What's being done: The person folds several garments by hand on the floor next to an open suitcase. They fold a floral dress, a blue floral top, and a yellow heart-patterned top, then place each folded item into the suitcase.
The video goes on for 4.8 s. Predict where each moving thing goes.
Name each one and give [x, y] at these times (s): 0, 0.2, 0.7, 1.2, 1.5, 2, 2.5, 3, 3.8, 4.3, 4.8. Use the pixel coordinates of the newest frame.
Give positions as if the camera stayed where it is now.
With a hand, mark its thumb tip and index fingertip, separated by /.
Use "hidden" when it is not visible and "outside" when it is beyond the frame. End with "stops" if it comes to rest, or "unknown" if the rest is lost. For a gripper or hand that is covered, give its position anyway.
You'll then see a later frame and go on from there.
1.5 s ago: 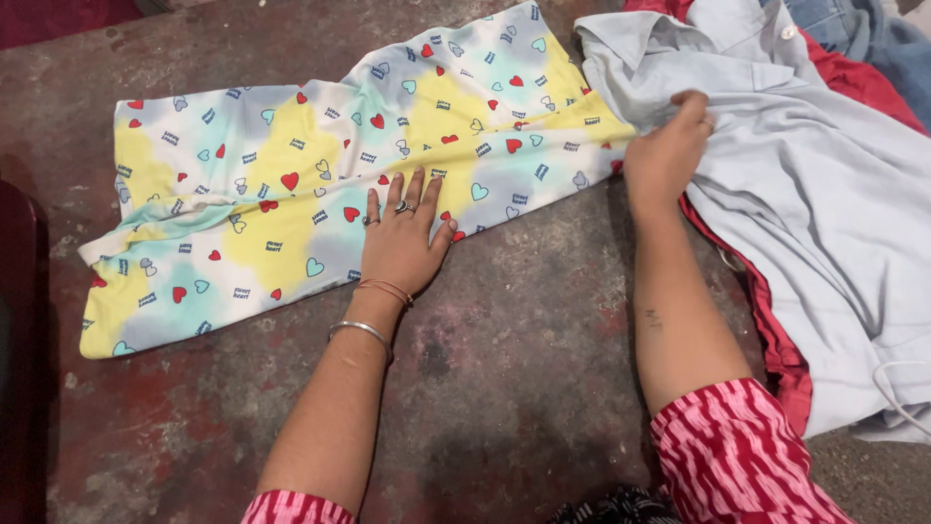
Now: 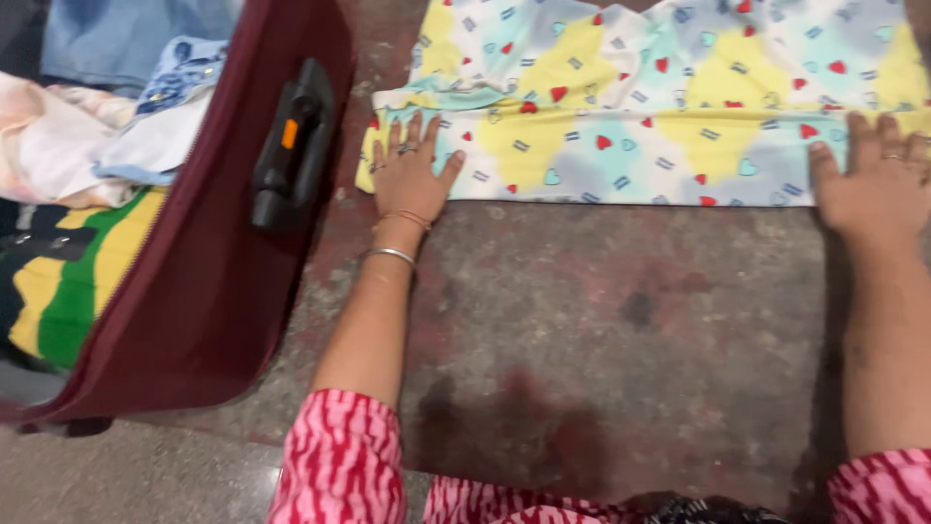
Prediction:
yellow heart-patterned top: [655, 105] [655, 105] [655, 105] [655, 105] [655, 105] [655, 105] [655, 105] [655, 105] [652, 134] [637, 162] [644, 167]
left hand: [466, 156]/[439, 114] [462, 153]/[436, 115] [449, 150]/[450, 114] [446, 140]/[415, 106] [441, 143]/[412, 110] [437, 143]/[410, 113] [578, 220]/[583, 181] [460, 205]/[512, 169] [372, 206]/[405, 189] [499, 154]/[511, 138] [524, 147]/[521, 123]
right hand: [818, 148]/[863, 115] [773, 151]/[824, 109] [449, 176]/[453, 133] [491, 168]/[515, 116] [642, 154]/[666, 106] [693, 158]/[738, 104] [658, 225]/[672, 172] [849, 198]/[800, 157] outside/[890, 203] [742, 76]/outside [586, 159]/[607, 112]

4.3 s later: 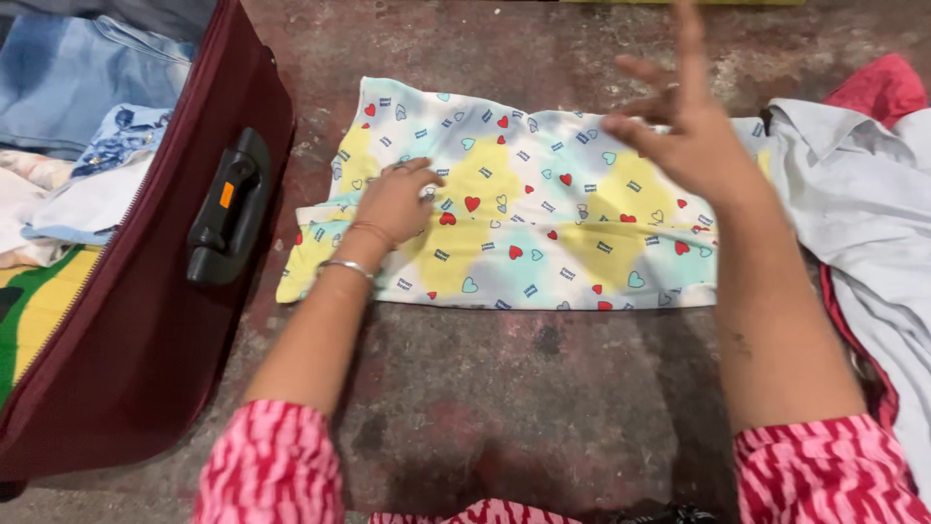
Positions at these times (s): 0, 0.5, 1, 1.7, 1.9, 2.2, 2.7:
yellow heart-patterned top: [541, 207] [553, 211] [546, 215] [561, 223] [560, 225] [550, 238] [549, 245]
left hand: [426, 199]/[436, 185] [449, 193]/[446, 172] [437, 169]/[431, 164] [405, 102]/[416, 88] [386, 125]/[395, 120] [351, 160]/[367, 141] [349, 224]/[351, 200]
right hand: [606, 141]/[677, 18] [502, 203]/[519, 164] [541, 170]/[528, 163] [555, 175]/[559, 121] [557, 173]/[574, 136] [580, 179]/[585, 171] [597, 230]/[592, 218]

